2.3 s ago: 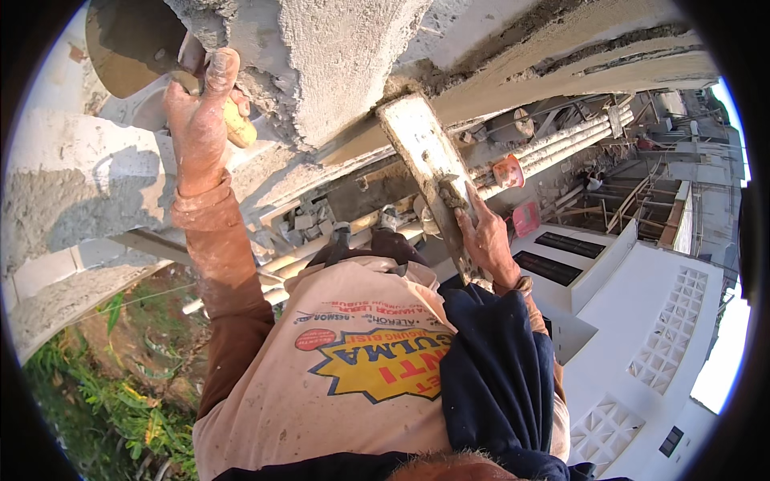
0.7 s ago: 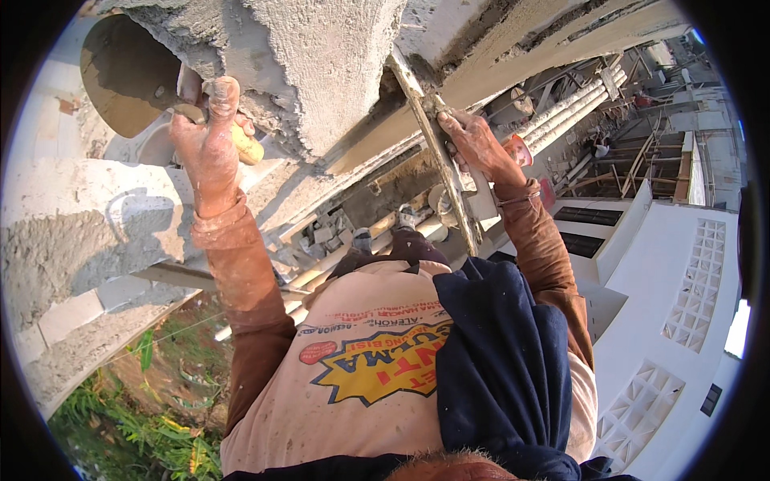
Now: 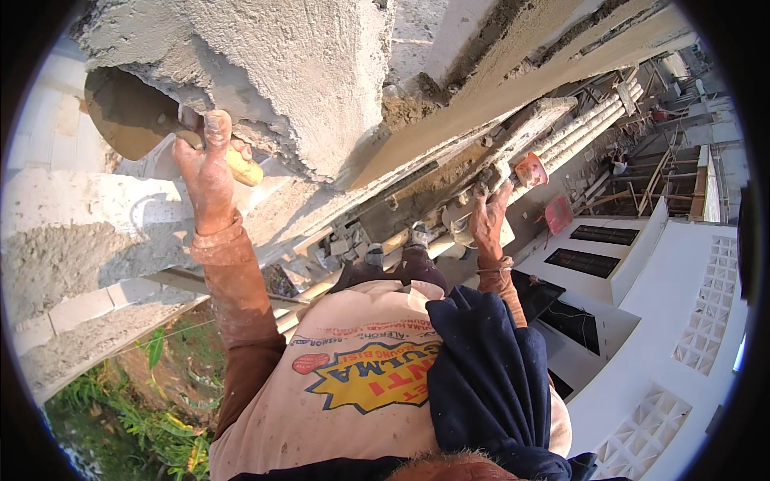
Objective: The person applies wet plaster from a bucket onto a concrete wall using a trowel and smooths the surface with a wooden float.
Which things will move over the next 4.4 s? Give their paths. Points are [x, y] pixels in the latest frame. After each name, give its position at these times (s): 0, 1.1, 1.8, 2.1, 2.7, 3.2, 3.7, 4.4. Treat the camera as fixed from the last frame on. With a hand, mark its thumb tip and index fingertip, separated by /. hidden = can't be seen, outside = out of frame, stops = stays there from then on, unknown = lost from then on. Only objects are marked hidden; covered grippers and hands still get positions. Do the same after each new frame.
wooden float: [499, 156] [483, 57] outside hidden [491, 117] [564, 35] [469, 145] [430, 128]
metal trowel with yellow handle: [166, 130] [169, 151] [174, 136] [165, 140] [164, 149] [168, 146] [165, 164] [174, 131]
left hand: [217, 116]/[211, 112] [188, 132]/[185, 125] [197, 119]/[192, 125] [189, 127]/[185, 121] [188, 126]/[192, 121] [196, 134]/[192, 133] [188, 154]/[184, 138] [220, 119]/[212, 117]
right hand: [480, 185]/[490, 168] [474, 89]/[487, 82] [574, 3]/outside unknown

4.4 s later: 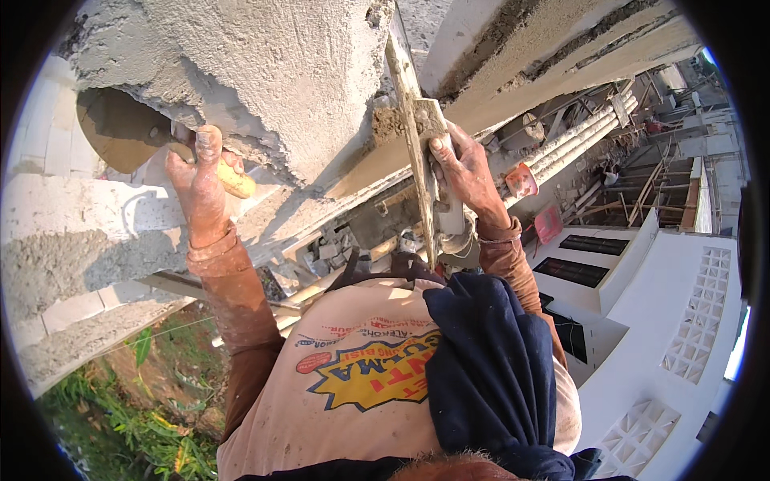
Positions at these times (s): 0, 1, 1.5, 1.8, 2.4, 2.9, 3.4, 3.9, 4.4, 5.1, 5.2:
wooden float: [417, 144] [377, 82] [377, 82] hidden hidden hidden hidden hidden hidden hidden hidden
metal trowel with yellow handle: [162, 142] [300, 212] [482, 194] [490, 229] [472, 216] [460, 201] [470, 192] [489, 241] [476, 221] [485, 174] [479, 167]
plaster-coated bucket: [455, 240] [455, 240] [455, 240] [455, 240] [455, 240] [455, 240] [455, 240] [455, 240] [452, 215] [447, 194] [441, 189]
left hand: [207, 132]/[201, 128] [353, 220]/[370, 158] [400, 219]/[404, 198] [363, 215]/[364, 207] [376, 215]/[373, 212] [354, 259]/[350, 260] [365, 249]/[361, 251] [365, 253]/[361, 254] [377, 245]/[372, 240] [423, 209]/[409, 191] [418, 197]/[404, 188]
right hand: [435, 140]/[429, 124] [373, 259]/[382, 189] [452, 237]/[461, 229] [475, 244]/[481, 246] [460, 221]/[460, 224] [445, 203]/[446, 206] [460, 200]/[464, 199] [471, 248]/[476, 251] [454, 225]/[455, 226] [455, 183]/[455, 181] [449, 176]/[448, 175]

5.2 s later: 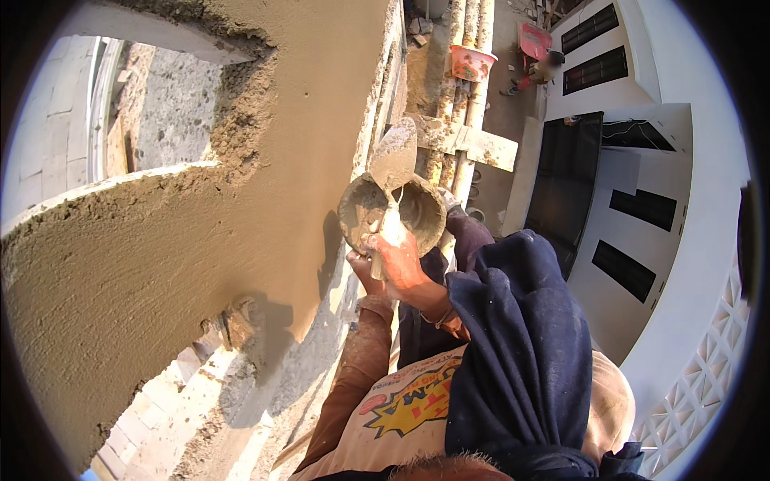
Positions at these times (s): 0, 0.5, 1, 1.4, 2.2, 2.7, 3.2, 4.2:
metal trowel with yellow handle: [392, 174] [474, 104] [511, 75] [515, 62] [495, 43] [459, 82] [525, 48] [509, 92]
plaster-coated bucket: [391, 216] [405, 179] [406, 149] [411, 132] [427, 110] [436, 108] [430, 112] [410, 158]
pink patterned cup: hidden hidden hidden hidden [475, 64] [476, 68] [476, 72] [463, 86]
left hand: [380, 243]/[363, 239] [394, 205]/[385, 198] [397, 165]/[387, 166] [403, 142]/[394, 146] [423, 118]/[403, 128] [436, 119]/[420, 122] [425, 125]/[420, 127] [404, 170]/[394, 172]
right hand: [369, 238]/[370, 229] [456, 157]/[459, 155] [493, 82]/[493, 89] [490, 63]/[493, 68] [491, 73]/[495, 67] [474, 88]/[478, 81] [503, 76]/[509, 76] [483, 97]/[481, 101]

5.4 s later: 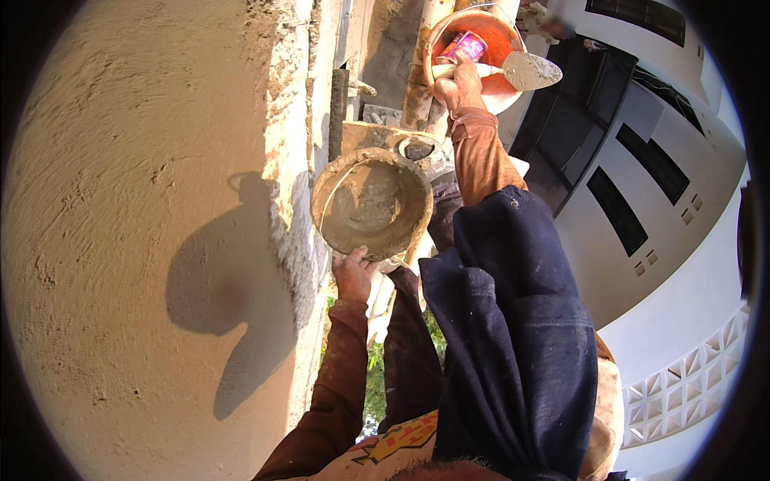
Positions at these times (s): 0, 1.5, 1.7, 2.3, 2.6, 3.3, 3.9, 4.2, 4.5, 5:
metal trowel with yellow handle: [515, 71] [530, 80] [530, 120] [593, 189] [565, 195] [573, 189] [597, 189] [578, 176] [414, 235] [340, 297]
plaster-coated bucket: [372, 206] [353, 186] [353, 197] [382, 147] [404, 122] [356, 151] [337, 215] [347, 223] [359, 241] [336, 303]
orange plastic bucket: [476, 60] [461, 59] [473, 88] [491, 102] [477, 84] [531, 119] [587, 91] [587, 91] [587, 91] hidden
pink patterned cup: [463, 49] hidden outside stops
left hand: [363, 249]/[347, 235] [347, 235]/[334, 226] [346, 241]/[332, 233] [362, 190]/[352, 183] [396, 161]/[395, 153] [340, 199]/[337, 189] [321, 262]/[309, 246] [328, 270]/[312, 253] [339, 291]/[320, 270] [332, 346]/[311, 323]
right hand: [459, 53]/[449, 56] [484, 96]/[488, 97] [490, 124]/[492, 126] [536, 172]/[542, 160] [551, 160]/[556, 147] [527, 168]/[538, 165] [587, 162]/[581, 162] [546, 198]/[544, 197] [450, 273]/[460, 258] [386, 320]/[393, 306]

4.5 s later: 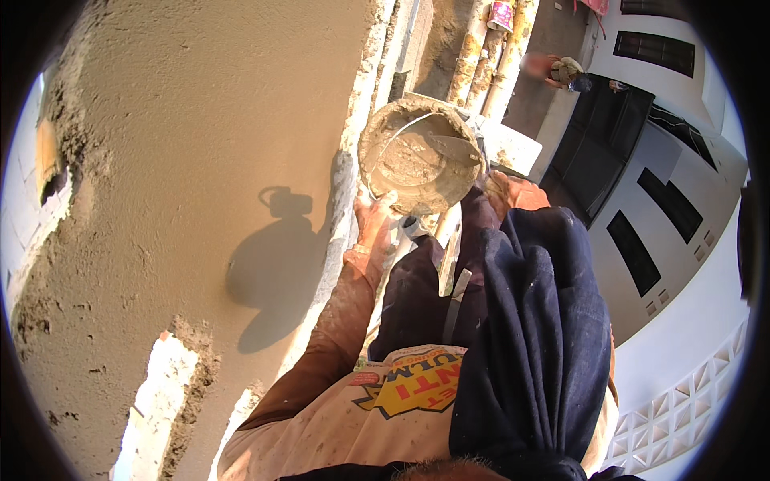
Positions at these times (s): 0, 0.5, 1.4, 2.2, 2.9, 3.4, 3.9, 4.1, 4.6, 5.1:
metal trowel with yellow handle: [463, 156] [402, 183] [353, 244] [355, 303] [339, 317] [345, 298] [358, 301] [361, 314] [348, 339] [289, 463]
plaster-coated bucket: [420, 156] [396, 189] [341, 260] [353, 291] [344, 301] [343, 288] [347, 307] [343, 311] [347, 313] [327, 295]
left hand: [395, 194]/[381, 179] [379, 239]/[362, 218] [349, 290]/[334, 266] [349, 322]/[333, 289] [344, 330]/[325, 303] [341, 321]/[324, 292] [344, 332]/[322, 304] [337, 336]/[314, 308] [338, 339]/[317, 311] [327, 326]/[308, 301]
right hand: [489, 190]/[496, 182] [436, 209]/[442, 202] [398, 248]/[397, 235] [397, 320]/[406, 309] [369, 341]/[372, 322] [382, 321]/[387, 301] [398, 330]/[387, 309] [401, 336]/[393, 317] [387, 366]/[387, 356] [308, 454]/[289, 432]

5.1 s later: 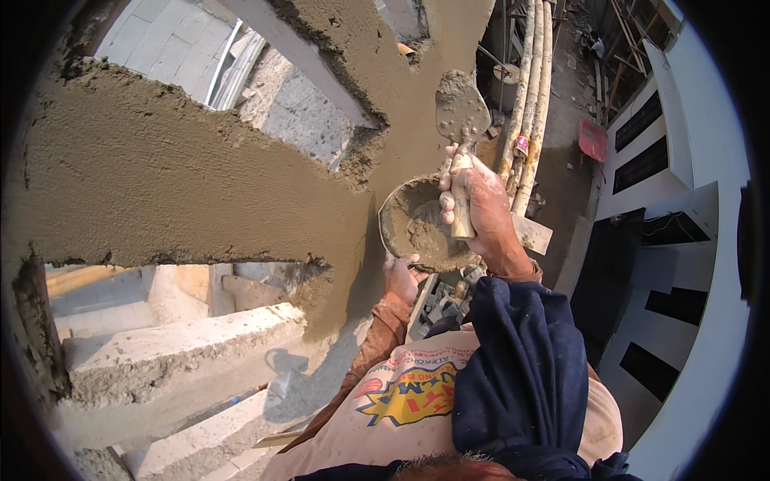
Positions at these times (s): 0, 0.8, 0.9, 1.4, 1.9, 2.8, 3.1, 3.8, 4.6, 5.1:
metal trowel with yellow handle: [462, 130] [443, 244] [454, 242] [445, 210] [445, 204] [450, 165] [500, 31] [443, 239] [473, 61] [426, 131]
plaster-coated bucket: [430, 224] [439, 238] [450, 239] [434, 214] [432, 199] [426, 219] [416, 225] [441, 238] [420, 219] [415, 226]
left hand: [416, 259]/[404, 240] [418, 272]/[407, 255] [426, 270]/[412, 250] [411, 247]/[403, 231] [414, 234]/[402, 220] [411, 248]/[401, 236] [402, 261]/[396, 252] [418, 271]/[406, 253] [403, 252]/[397, 242] [406, 259]/[394, 244]
right hand: [457, 169]/[449, 154] [479, 265]/[483, 265] [467, 271]/[471, 268] [464, 227]/[449, 237] [459, 236]/[464, 239] [481, 194]/[457, 191] [468, 64]/[475, 48] [457, 267]/[462, 262] [471, 101]/[454, 82] [438, 194]/[437, 170]

